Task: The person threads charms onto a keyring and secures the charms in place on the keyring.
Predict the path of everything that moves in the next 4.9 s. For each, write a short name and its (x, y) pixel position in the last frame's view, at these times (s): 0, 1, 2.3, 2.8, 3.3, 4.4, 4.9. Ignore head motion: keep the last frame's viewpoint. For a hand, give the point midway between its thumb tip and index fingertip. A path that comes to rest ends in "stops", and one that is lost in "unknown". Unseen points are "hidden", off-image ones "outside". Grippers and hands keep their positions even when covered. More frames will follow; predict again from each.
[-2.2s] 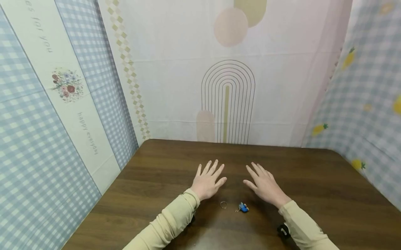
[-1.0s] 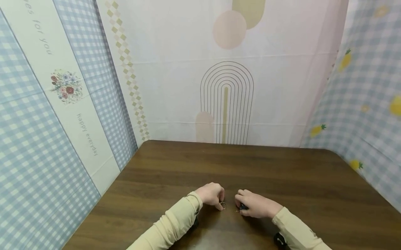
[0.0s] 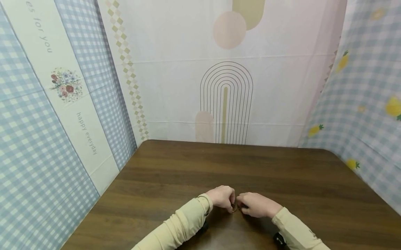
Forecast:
metal keyring: (234, 208) (240, 160) (234, 164) (232, 167) stops
small blue charm: (244, 206) (248, 174) (239, 179) (236, 184) hidden (240, 180) (239, 182)
left hand: (232, 207) (240, 157) (234, 162) (232, 166) stops
right hand: (242, 208) (246, 165) (237, 170) (234, 173) unknown

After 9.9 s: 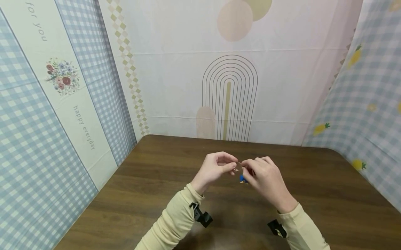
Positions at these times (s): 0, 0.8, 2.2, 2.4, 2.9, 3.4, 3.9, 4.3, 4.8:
metal keyring: (238, 166) (234, 168) (238, 166) (237, 165) (237, 169) (234, 174) (238, 166) stops

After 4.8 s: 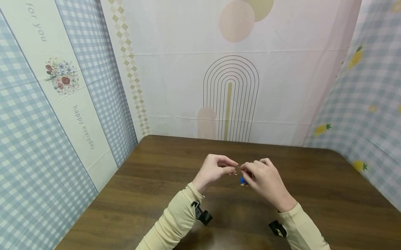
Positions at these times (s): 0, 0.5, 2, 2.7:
metal keyring: (237, 170) (237, 166) (235, 173) (232, 188)
small blue charm: (243, 181) (242, 179) (237, 179) (244, 197)
left hand: (237, 167) (236, 161) (238, 169) (232, 185)
right hand: (244, 170) (244, 168) (240, 175) (239, 189)

